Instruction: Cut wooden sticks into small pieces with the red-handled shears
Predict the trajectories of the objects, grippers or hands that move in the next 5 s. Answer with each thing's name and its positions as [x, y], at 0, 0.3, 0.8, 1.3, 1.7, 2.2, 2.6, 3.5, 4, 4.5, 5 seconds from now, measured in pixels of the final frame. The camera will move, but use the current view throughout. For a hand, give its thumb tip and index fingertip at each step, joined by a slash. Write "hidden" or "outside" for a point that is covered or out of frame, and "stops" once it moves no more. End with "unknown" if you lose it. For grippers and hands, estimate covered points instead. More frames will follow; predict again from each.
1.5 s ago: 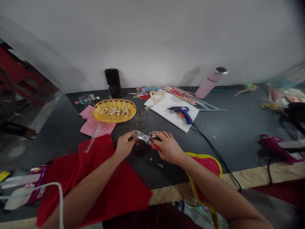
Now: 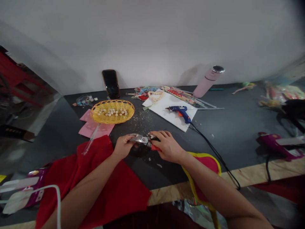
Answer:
left hand: [134, 141]/[140, 141] [134, 140]/[139, 140] [136, 138]/[139, 137] [136, 139]/[138, 138] [136, 139]/[138, 140] [135, 140]/[139, 140] [133, 137]/[135, 137] [134, 134]/[135, 138] [135, 135]/[138, 136] stops

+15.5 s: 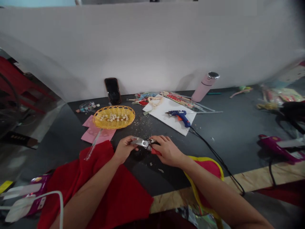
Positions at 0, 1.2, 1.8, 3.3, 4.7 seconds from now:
left hand: [139, 145]/[139, 142] [139, 143]/[140, 141] [138, 145]/[141, 143] [134, 137]/[134, 140] [136, 139]/[136, 142]

